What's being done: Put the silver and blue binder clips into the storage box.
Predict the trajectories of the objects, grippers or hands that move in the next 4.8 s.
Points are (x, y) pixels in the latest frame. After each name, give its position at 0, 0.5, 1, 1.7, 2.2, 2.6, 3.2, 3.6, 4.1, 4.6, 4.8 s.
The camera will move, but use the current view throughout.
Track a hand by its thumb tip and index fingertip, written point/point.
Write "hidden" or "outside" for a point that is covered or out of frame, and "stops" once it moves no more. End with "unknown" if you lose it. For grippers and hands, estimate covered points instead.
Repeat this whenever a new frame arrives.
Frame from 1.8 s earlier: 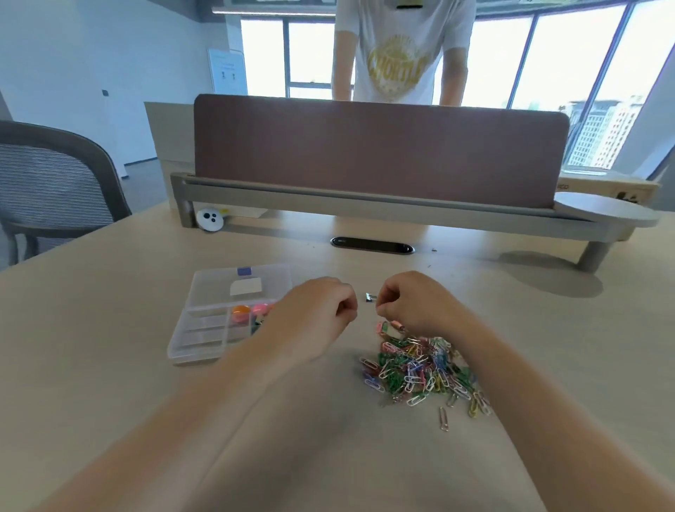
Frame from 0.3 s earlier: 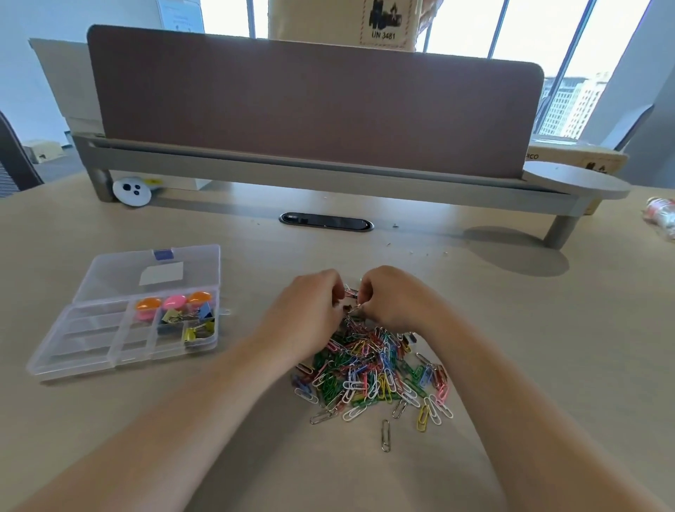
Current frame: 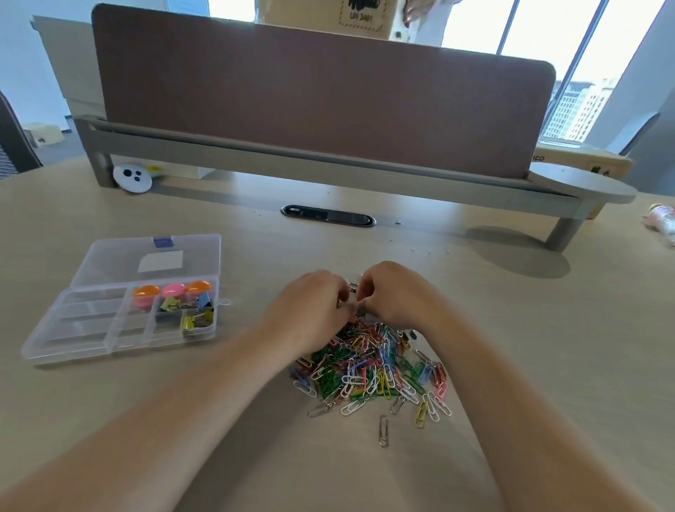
silver binder clip: hidden hidden (354, 298) (340, 284) (340, 285) (345, 288) (296, 282) (141, 307) (154, 327) stops
blue binder clip: hidden (361, 286) (361, 286) (361, 286) (360, 285) (367, 290) (340, 279) (209, 279) (186, 299) (186, 295) (185, 289)
left hand: (359, 301)/(349, 299) (376, 320)/(348, 312) (350, 304)/(346, 299) (339, 280)/(339, 271) (338, 279)/(337, 270) (341, 280)/(340, 269) (289, 279)/(294, 279) (152, 291)/(148, 291) (156, 317)/(149, 319) (157, 321)/(156, 330) (156, 320)/(156, 332)
right hand: (360, 305)/(357, 309) (355, 299)/(368, 304) (365, 295)/(380, 301) (386, 269)/(368, 284) (347, 288)/(359, 283) (359, 296)/(369, 290) (339, 292)/(338, 290) (214, 254)/(211, 266) (185, 274)/(186, 279) (192, 278)/(182, 281) (188, 282)/(182, 274)

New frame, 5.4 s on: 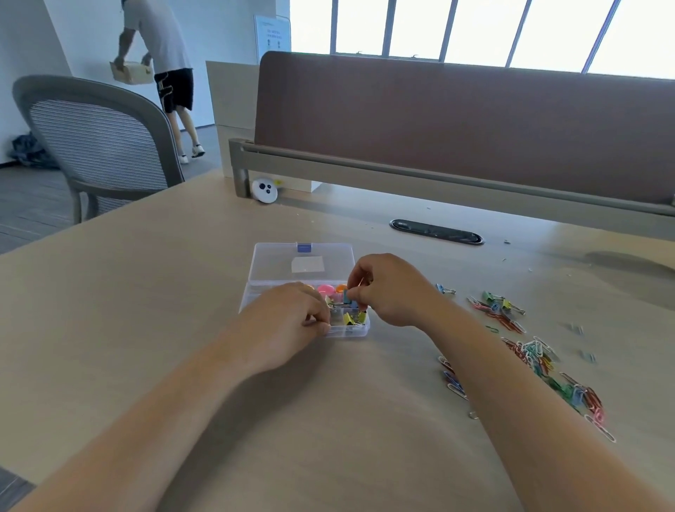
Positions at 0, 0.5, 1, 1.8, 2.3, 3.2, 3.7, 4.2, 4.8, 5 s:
blue binder clip: (347, 298) (344, 299) (327, 301) (329, 318) (327, 322) stops
left hand: (330, 319)/(329, 324) (329, 310)/(330, 318) (326, 302)/(330, 295) (326, 313)/(333, 319) (326, 312)/(333, 319) (324, 291)/(327, 295) (320, 298)/(322, 307) (317, 299)/(320, 307) (326, 305)/(326, 313) (326, 305)/(326, 312)
right hand: (344, 290)/(348, 289) (353, 296)/(349, 293) (340, 292)/(333, 296) (355, 285)/(347, 277) (365, 282)/(349, 276) (329, 289)/(343, 292) (339, 298)/(336, 303) (338, 302)/(339, 309) (341, 305)/(338, 309) (344, 305)/(342, 310)

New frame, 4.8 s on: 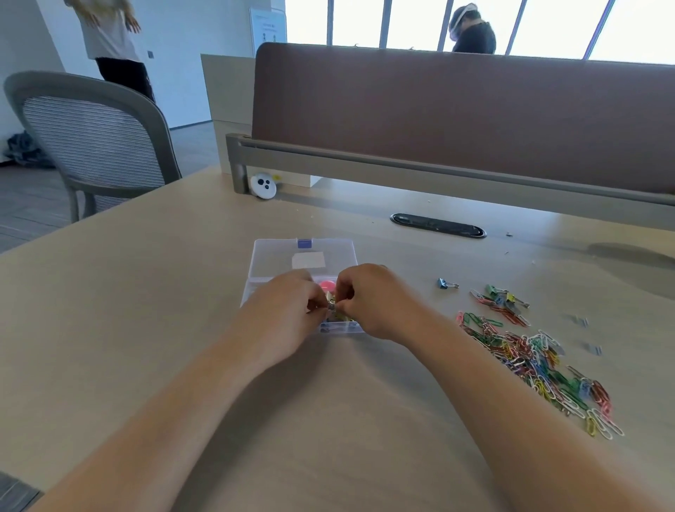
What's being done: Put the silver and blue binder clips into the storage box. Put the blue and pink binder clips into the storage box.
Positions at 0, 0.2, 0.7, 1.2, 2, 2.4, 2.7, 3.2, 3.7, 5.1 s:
green binder clip: hidden hidden hidden hidden hidden hidden hidden hidden (516, 320) (464, 313)
left hand: (328, 302)/(328, 309) (328, 301)/(328, 308) (357, 277)/(357, 290) (516, 305)/(511, 310) (487, 280)/(490, 283) (494, 285)/(497, 289) (505, 294)/(507, 298) (527, 318)/(513, 312) (524, 315)/(515, 310) (470, 314)/(468, 306)
right hand: (343, 301)/(340, 305) (345, 301)/(344, 306) (373, 281)/(381, 287) (527, 311)/(540, 326) (492, 290)/(485, 287) (504, 286)/(513, 288) (525, 298)/(525, 300) (565, 312)/(553, 316) (565, 302)/(550, 305) (503, 383)/(497, 354)

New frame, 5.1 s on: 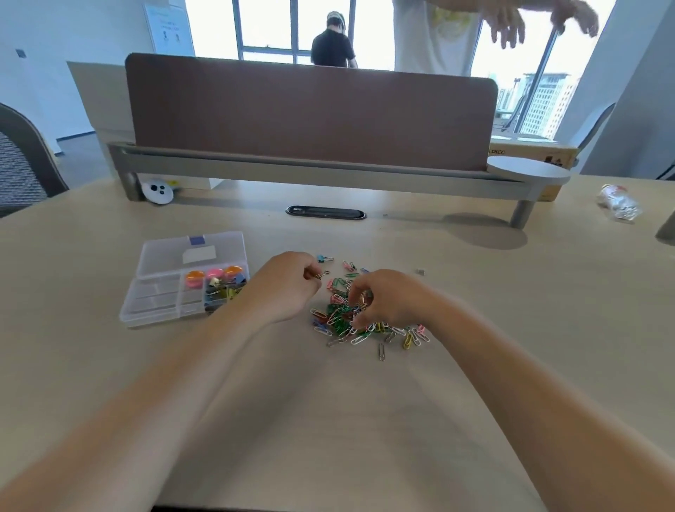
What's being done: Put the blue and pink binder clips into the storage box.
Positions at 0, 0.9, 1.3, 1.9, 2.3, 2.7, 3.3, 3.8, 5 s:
blue binder clip: (323, 259) (323, 259) (320, 257) (305, 249) (219, 264) (198, 267) (202, 272) (201, 271) (182, 281)
green binder clip: (317, 274) (322, 279) (303, 251) (269, 257) (178, 277) (176, 295) (183, 303) (180, 304) hidden
left hand: (319, 274)/(322, 269) (326, 279)/(329, 274) (304, 249)/(309, 250) (272, 254)/(278, 248) (184, 275)/(183, 275) (174, 288)/(179, 288) (182, 296)/(189, 300) (180, 298)/(186, 305) (182, 284)/(180, 275)
right hand: (349, 322)/(349, 303) (351, 276)/(356, 280) (325, 257)/(323, 245) (289, 260)/(296, 255) (215, 269)/(212, 263) (195, 270)/(192, 265) (199, 273)/(196, 268) (201, 272)/(196, 267) (189, 274)/(183, 273)

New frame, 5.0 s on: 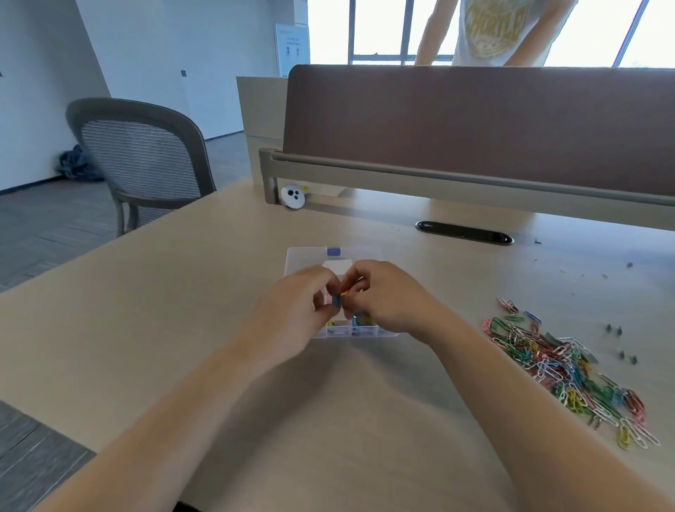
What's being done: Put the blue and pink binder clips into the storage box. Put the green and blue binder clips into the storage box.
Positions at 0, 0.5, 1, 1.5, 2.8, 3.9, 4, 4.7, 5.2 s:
blue binder clip: (336, 301) (336, 315) (335, 318) (333, 321) stops
left hand: (337, 305)/(338, 296) (331, 313)/(335, 312) (333, 321)/(335, 322) (336, 307)/(332, 310) (334, 302)/(330, 305) (336, 309)/(330, 313) (338, 309)/(329, 316) (502, 319)/(492, 324) (589, 351)/(584, 344)
right hand: (345, 295)/(339, 293) (364, 279)/(348, 277) (346, 292)/(341, 289) (349, 291)/(347, 288) (353, 303)/(344, 303) (355, 309)/(353, 317) (355, 307)/(354, 318) (524, 330)/(517, 337) (646, 367)/(633, 367)

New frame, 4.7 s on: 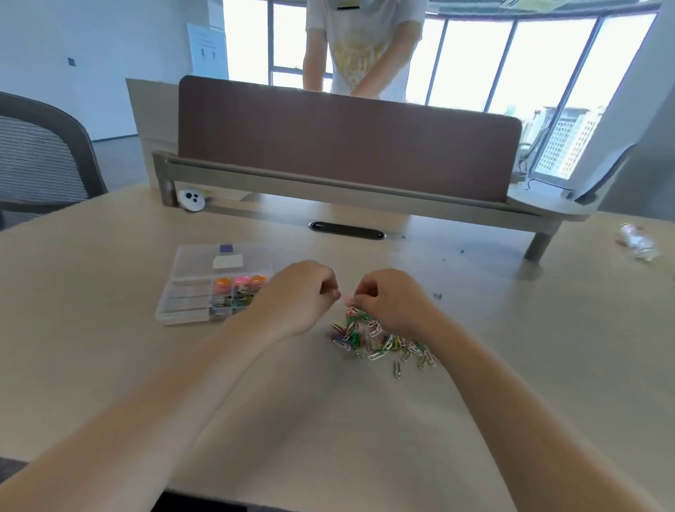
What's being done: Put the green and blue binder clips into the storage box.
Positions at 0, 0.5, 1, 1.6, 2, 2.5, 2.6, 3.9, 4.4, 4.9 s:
left hand: (340, 286)/(336, 291) (404, 306)/(404, 303) (423, 305)/(429, 301) (426, 309)/(429, 309) (431, 292)/(437, 297) (437, 295)/(440, 300) (438, 288)/(442, 293) (392, 292)/(398, 295) (390, 300)/(398, 299) (394, 303)/(394, 300)
right hand: (357, 294)/(356, 300) (442, 314)/(437, 316) (447, 311)/(445, 308) (441, 311)/(436, 304) (441, 312)/(441, 311) (444, 312)/(446, 308) (447, 305)/(449, 303) (432, 303)/(430, 302) (424, 312)/(425, 310) (422, 307)/(414, 305)

